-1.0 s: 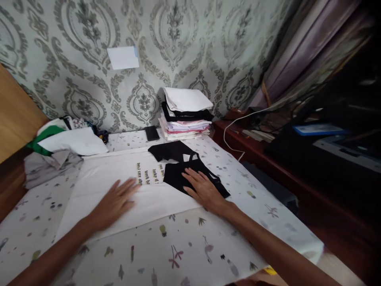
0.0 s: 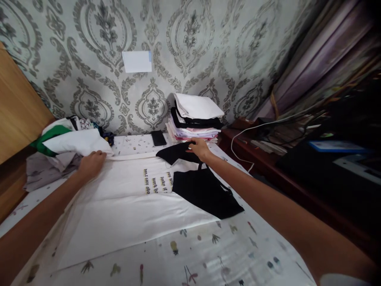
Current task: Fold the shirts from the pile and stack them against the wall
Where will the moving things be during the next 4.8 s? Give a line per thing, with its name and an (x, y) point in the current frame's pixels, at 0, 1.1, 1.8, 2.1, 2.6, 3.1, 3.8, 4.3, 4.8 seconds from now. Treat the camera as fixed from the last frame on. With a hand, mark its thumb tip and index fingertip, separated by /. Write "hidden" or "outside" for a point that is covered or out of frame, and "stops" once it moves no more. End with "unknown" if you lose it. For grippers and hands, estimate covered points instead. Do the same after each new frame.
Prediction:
white T-shirt with black shoulders and sleeves: (142, 191) (141, 193) (147, 184) (145, 184) (148, 191) (148, 203) (148, 201) (146, 199) (145, 198)
left hand: (102, 158)/(106, 159) (195, 191)/(190, 173) (192, 166)/(194, 167) (194, 171)/(198, 175) (201, 188)/(203, 183) (167, 187)/(173, 182) (176, 177)/(177, 178) (174, 176)/(176, 175) (172, 174)/(173, 174)

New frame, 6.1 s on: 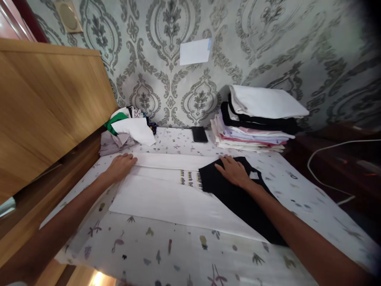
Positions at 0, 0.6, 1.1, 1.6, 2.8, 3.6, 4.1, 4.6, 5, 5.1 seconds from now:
white T-shirt with black shoulders and sleeves: (183, 188) (185, 188) (183, 188) (182, 187) (180, 187) (184, 184) (207, 189) (210, 191) stops
left hand: (130, 162)/(134, 164) (159, 161)/(156, 152) (144, 164)/(147, 160) (132, 174)/(133, 170) (133, 171)/(137, 159) (136, 156)/(132, 154) (188, 151)/(188, 147) (196, 163)/(196, 158) (197, 161)/(199, 157) (196, 163)/(200, 159)
right hand: (217, 165)/(219, 158) (196, 166)/(199, 157) (204, 167)/(206, 159) (215, 179)/(217, 169) (236, 202)/(238, 189) (122, 210)/(120, 204) (187, 212)/(186, 203) (197, 201)/(192, 204) (202, 210)/(201, 210) (202, 211)/(202, 210)

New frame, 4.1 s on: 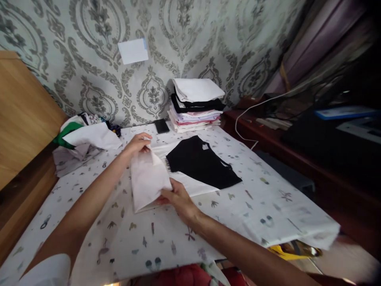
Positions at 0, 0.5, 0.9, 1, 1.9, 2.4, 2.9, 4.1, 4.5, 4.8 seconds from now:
white T-shirt with black shoulders and sleeves: (173, 168) (177, 170) (178, 170) (178, 170) (181, 169) (181, 169) (181, 168) (178, 170) (180, 169) (177, 169)
left hand: (152, 143)/(151, 139) (162, 152)/(161, 148) (162, 150)/(164, 146) (162, 151)/(165, 147) (163, 169)/(165, 158) (142, 156)/(141, 150) (142, 151)/(142, 150) (130, 221)/(143, 210) (136, 189)/(134, 194) (136, 155)/(132, 154)
right hand: (159, 192)/(157, 186) (167, 181)/(163, 185) (171, 187)/(172, 187) (172, 187)/(172, 187) (157, 164)/(158, 155) (157, 164)/(159, 156) (157, 164)/(159, 156) (152, 167)/(154, 159) (150, 170)/(152, 165) (129, 226)/(139, 202)

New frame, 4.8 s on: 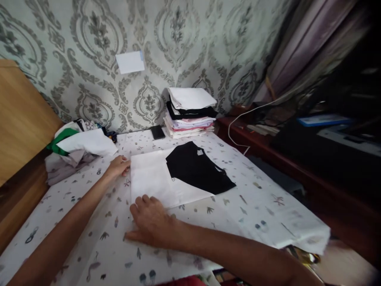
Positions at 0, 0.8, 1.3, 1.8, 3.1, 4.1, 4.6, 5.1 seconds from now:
white T-shirt with black shoulders and sleeves: (173, 175) (192, 172) (200, 173) (203, 171) (196, 173) (204, 114) (190, 94) (196, 95)
left hand: (131, 161)/(128, 159) (162, 135)/(160, 134) (199, 136)/(198, 138) (206, 161)/(205, 155) (175, 149)/(169, 144) (180, 103)/(177, 101) (175, 98)/(171, 93) (112, 142)/(112, 134)
right hand: (123, 235)/(134, 210) (188, 191)/(192, 192) (233, 179)/(237, 180) (234, 170)/(230, 170) (185, 144)/(184, 143) (236, 97)/(232, 100) (190, 95)/(191, 89) (186, 99)/(187, 93)

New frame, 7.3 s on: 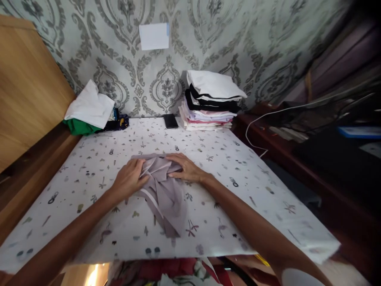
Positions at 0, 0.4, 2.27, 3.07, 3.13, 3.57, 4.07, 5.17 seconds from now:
mauve T-shirt with black logos: (161, 184) (141, 171) (154, 103) (162, 152) (162, 153) (163, 157) (163, 170) (166, 173)
left hand: (148, 174)/(146, 166) (102, 151)/(100, 148) (100, 100)/(92, 84) (137, 179)/(142, 171) (139, 179)/(144, 174) (129, 184)/(134, 183) (109, 220)/(108, 224) (142, 132)/(144, 131)
right hand: (169, 175)/(163, 158) (180, 155)/(180, 157) (204, 102)/(208, 104) (191, 169)/(186, 160) (190, 169)/(185, 164) (202, 182)/(198, 185) (214, 196)/(206, 200) (184, 135)/(182, 132)

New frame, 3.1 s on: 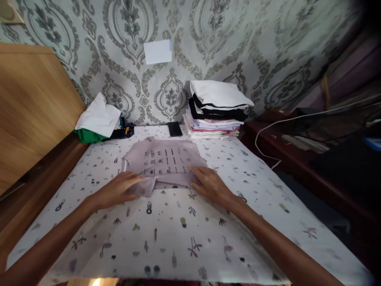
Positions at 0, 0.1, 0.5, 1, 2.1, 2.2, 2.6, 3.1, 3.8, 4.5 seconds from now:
mauve T-shirt with black logos: (164, 163) (164, 163) (164, 168) (164, 182) stops
left hand: (138, 190)/(144, 181) (140, 190)/(146, 185) (130, 195)/(136, 194) (108, 234)/(107, 238) (146, 141)/(147, 139) (145, 139)/(147, 139) (143, 135)/(145, 129) (135, 141)/(135, 141) (153, 133)/(156, 133) (142, 138)/(138, 139)
right hand: (194, 181)/(189, 171) (192, 181)/(188, 175) (204, 196)/(201, 200) (217, 212)/(209, 216) (188, 144)/(185, 141) (188, 144)/(187, 141) (191, 144)/(189, 142) (191, 143)/(190, 143) (194, 142)/(192, 137) (161, 140)/(161, 137)

